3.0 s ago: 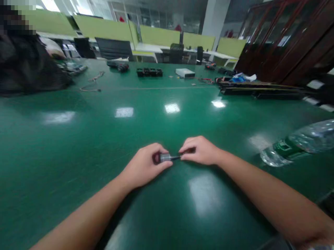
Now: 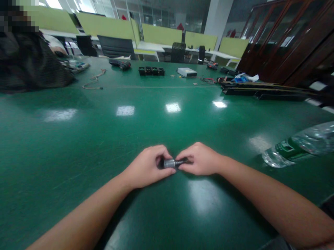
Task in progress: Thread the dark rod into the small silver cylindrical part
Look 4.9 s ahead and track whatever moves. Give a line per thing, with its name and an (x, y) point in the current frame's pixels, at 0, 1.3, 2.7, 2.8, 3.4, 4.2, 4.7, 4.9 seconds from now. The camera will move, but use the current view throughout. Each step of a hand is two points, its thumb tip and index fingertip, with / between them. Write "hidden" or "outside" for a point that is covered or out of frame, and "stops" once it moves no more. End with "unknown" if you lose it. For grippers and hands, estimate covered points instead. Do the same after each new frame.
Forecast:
right hand: (181, 167)/(176, 164) (178, 165)/(174, 162) (191, 159)/(189, 158) (190, 160)/(188, 159) (176, 163)/(174, 160) (178, 164)/(174, 161) stops

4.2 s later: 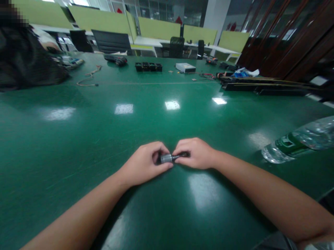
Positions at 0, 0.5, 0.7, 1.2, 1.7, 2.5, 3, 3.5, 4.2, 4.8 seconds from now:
right hand: (177, 161)/(173, 159) (177, 162)/(174, 159) (178, 162)/(174, 159) (180, 162)/(176, 158) (184, 160)/(183, 158) (183, 160)/(182, 157) (174, 163)/(172, 160) (181, 163)/(176, 153) (176, 163)/(173, 160) (178, 162)/(174, 159)

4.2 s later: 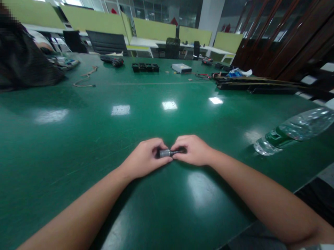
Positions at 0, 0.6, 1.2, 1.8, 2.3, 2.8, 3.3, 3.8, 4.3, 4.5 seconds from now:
right hand: (174, 157)/(171, 154) (175, 156)/(172, 153) (181, 155)/(178, 152) (187, 153)/(185, 149) (174, 154)/(172, 151) (188, 147)/(173, 141) (181, 144)/(180, 143) (175, 155)/(171, 152) (178, 155)/(174, 152) (180, 155)/(177, 152)

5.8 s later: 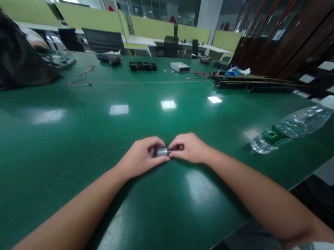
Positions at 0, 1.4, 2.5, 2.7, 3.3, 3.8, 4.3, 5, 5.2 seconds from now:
right hand: (170, 155)/(168, 151) (174, 155)/(171, 152) (182, 153)/(180, 151) (187, 149)/(185, 147) (177, 153)/(174, 149) (172, 154)/(169, 151) (172, 153)/(169, 151) (176, 154)/(174, 151) (177, 153)/(175, 151)

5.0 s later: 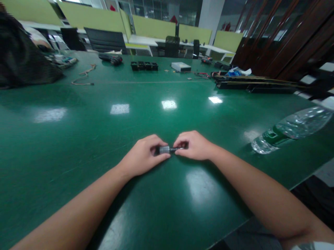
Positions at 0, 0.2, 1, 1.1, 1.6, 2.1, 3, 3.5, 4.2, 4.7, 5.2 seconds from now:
right hand: (177, 153)/(175, 150) (178, 152)/(176, 150) (187, 149)/(185, 147) (188, 149)/(185, 146) (173, 153)/(170, 150) (174, 154)/(171, 150) (178, 154)/(175, 151) (179, 154)/(177, 151) (191, 150)/(187, 147) (172, 152)/(170, 149) (174, 153)/(170, 150)

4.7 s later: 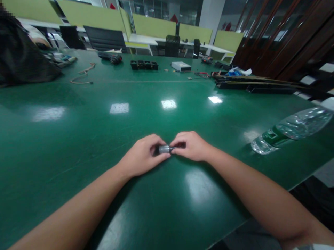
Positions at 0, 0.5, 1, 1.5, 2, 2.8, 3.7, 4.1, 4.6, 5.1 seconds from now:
right hand: (172, 152)/(170, 149) (174, 153)/(170, 150) (176, 153)/(171, 151) (179, 152)/(174, 151) (182, 152)/(178, 151) (184, 151)/(181, 147) (174, 151)/(170, 149) (174, 152)/(170, 151) (176, 152)/(171, 150) (179, 152)/(174, 150)

